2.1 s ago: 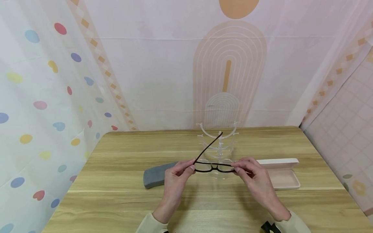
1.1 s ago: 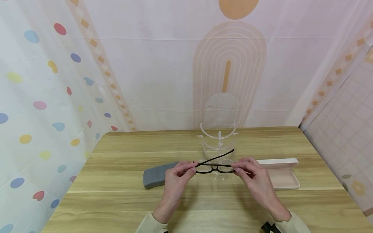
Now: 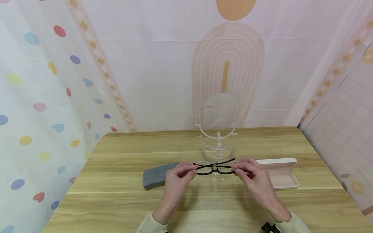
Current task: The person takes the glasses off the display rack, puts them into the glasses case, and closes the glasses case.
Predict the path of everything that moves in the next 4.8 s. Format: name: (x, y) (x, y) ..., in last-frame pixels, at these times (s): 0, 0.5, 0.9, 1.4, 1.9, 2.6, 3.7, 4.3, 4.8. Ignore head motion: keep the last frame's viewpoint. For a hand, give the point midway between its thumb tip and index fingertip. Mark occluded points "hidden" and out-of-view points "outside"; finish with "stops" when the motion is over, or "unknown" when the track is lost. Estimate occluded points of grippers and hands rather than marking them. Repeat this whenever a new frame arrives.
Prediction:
black-framed glasses: (215, 170) (220, 171) (227, 171) (237, 170) (249, 173) (264, 174) (274, 174) stops
left hand: (189, 168) (194, 168) (199, 169) (207, 169) (218, 170) (232, 171) (243, 170) stops
right hand: (224, 167) (229, 166) (237, 168) (249, 168) (260, 166) (273, 164) (281, 165) (281, 167) (281, 170)

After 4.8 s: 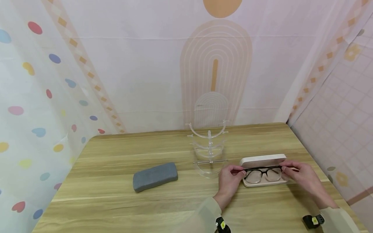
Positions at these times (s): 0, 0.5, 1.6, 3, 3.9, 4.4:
left hand: (235, 171) (235, 172) (233, 172) (234, 160) (237, 165) (238, 169)
right hand: (271, 167) (270, 167) (272, 166) (269, 155) (270, 163) (271, 167)

